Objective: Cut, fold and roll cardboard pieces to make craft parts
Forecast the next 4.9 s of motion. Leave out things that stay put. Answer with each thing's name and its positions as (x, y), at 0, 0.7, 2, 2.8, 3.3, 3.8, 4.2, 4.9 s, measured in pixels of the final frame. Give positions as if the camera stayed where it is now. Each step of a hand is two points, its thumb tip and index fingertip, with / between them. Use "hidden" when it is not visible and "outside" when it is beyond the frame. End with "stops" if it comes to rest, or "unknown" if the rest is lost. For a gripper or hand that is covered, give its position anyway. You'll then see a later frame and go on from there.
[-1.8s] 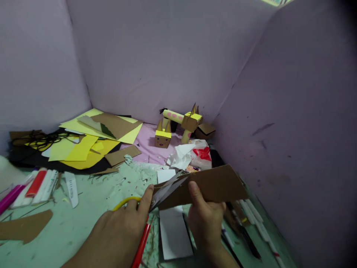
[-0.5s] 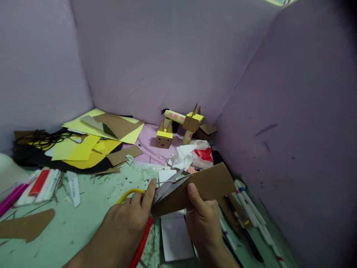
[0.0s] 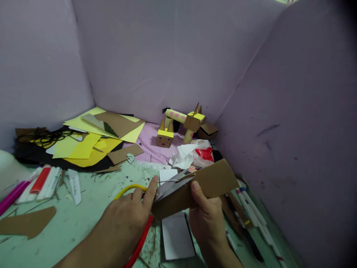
scissors with red and yellow handles: (152, 199) (155, 203) (151, 207) (157, 205) (141, 193) (118, 180) (113, 185) (106, 193)
brown cardboard strip with green and white printed back: (196, 188) (197, 191) (196, 186) (196, 189) (182, 195) (175, 204) (170, 213) (199, 211)
left hand: (130, 208)/(154, 181) (128, 213)/(154, 188) (133, 214)/(155, 189) (135, 215)/(160, 185) (145, 191)/(152, 180) (123, 175)/(117, 180) (113, 183)/(119, 172) (164, 202)/(156, 216)
right hand: (192, 182)/(189, 177) (191, 185)/(187, 182) (189, 180)/(189, 179) (190, 183)/(186, 181) (187, 178)/(192, 169) (178, 184)/(180, 175) (172, 191)/(171, 180) (187, 188)/(187, 186)

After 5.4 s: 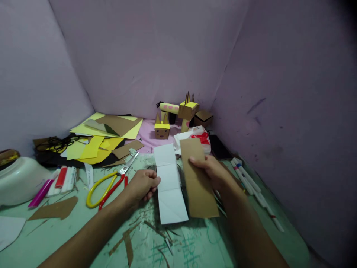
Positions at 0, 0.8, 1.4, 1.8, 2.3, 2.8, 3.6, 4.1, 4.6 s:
brown cardboard strip with green and white printed back: (197, 179) (182, 192) hidden hidden hidden hidden (151, 189) (153, 189) hidden
creased white cardboard strip with brown back: (170, 185) (167, 188) (159, 205) (144, 201) (133, 198) (131, 206) (129, 189) (130, 191) (128, 192)
left hand: (164, 180)/(156, 184) (159, 180)/(151, 187) (155, 161)/(156, 163) (153, 167)/(155, 171) (150, 165)/(147, 178) (137, 154)/(138, 160) (127, 150)/(125, 156) (126, 151)/(127, 155) unknown
right hand: (188, 160)/(188, 160) (176, 160)/(168, 168) (163, 179)/(157, 180) (161, 171)/(159, 181) (158, 162)/(162, 179) (144, 177)/(143, 181) (143, 218)/(135, 198) (143, 217)/(137, 203) (149, 204)/(144, 196)

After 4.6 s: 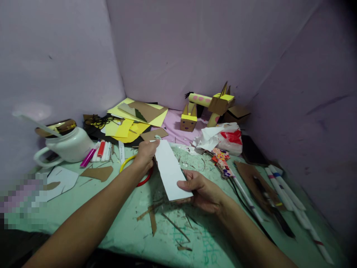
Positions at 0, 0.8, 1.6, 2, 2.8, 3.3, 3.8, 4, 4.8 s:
brown cardboard strip with green and white printed back: hidden hidden (185, 164) (185, 164) (182, 155) (181, 171) (182, 156) hidden hidden
creased white cardboard strip with brown back: (171, 170) (175, 180) hidden hidden (205, 154) (190, 159) (191, 174) (197, 185) (200, 174)
right hand: (178, 187)/(171, 179) (168, 183)/(178, 155) (186, 159)/(188, 150) (185, 160)/(188, 152) (207, 147)/(204, 157) (190, 158)/(194, 144) (196, 153)/(195, 147) (213, 144)/(202, 141) (201, 153)/(192, 143)

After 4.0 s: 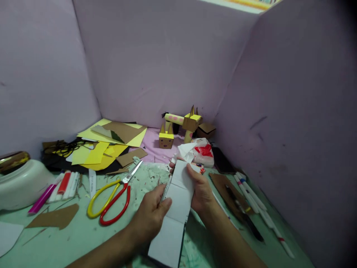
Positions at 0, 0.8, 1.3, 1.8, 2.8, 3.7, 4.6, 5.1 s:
creased white cardboard strip with brown back: (175, 210) (175, 198) (177, 194) (175, 196) (162, 208) (156, 194) (154, 194) (151, 192)
left hand: (175, 196)/(178, 191) (164, 165)/(162, 166) (167, 163)/(162, 170) (169, 164)/(166, 169) (150, 155)/(152, 162) (147, 152)/(144, 152) (144, 151)/(143, 154) (142, 149)/(140, 148)
right hand: (185, 164)/(178, 161) (172, 177)/(166, 166) (174, 175)/(165, 158) (170, 179)/(164, 150) (158, 184)/(155, 182) (149, 202)/(152, 193) (148, 211)/(147, 195) (151, 214)/(151, 201)

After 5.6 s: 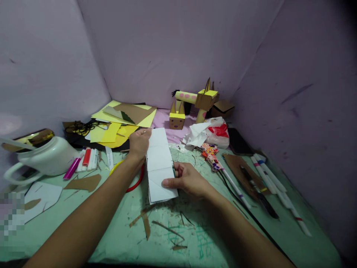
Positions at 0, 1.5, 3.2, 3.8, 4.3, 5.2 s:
brown cardboard strip with green and white printed back: hidden hidden hidden (200, 147) (193, 215) hidden
creased white cardboard strip with brown back: (160, 165) (160, 166) (180, 170) (183, 179) (191, 174) (178, 183)
right hand: (161, 186)/(161, 175) (158, 192)/(159, 177) (189, 152)/(177, 160) (189, 147)/(188, 150) (191, 147)/(185, 153) (179, 157)/(172, 154)

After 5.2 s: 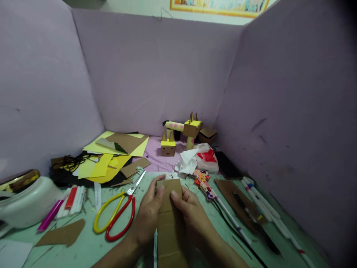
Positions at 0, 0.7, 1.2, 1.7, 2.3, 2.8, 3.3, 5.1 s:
creased white cardboard strip with brown back: (171, 223) (166, 223) (159, 220) (156, 215) (156, 214) (152, 208) (156, 227) (165, 221)
left hand: (164, 180)/(165, 175) (167, 186)/(162, 200) (151, 173)/(150, 179) (145, 170)/(143, 168) (147, 168)/(145, 168) (144, 168)/(144, 171) (153, 172)/(150, 178) (149, 189)/(147, 200)
right hand: (170, 192)/(164, 188) (166, 199)/(161, 198) (155, 216)/(153, 208) (152, 231)/(152, 214) (152, 235)/(150, 217) (162, 212)/(155, 215) (165, 206)/(159, 217) (165, 182)/(166, 171)

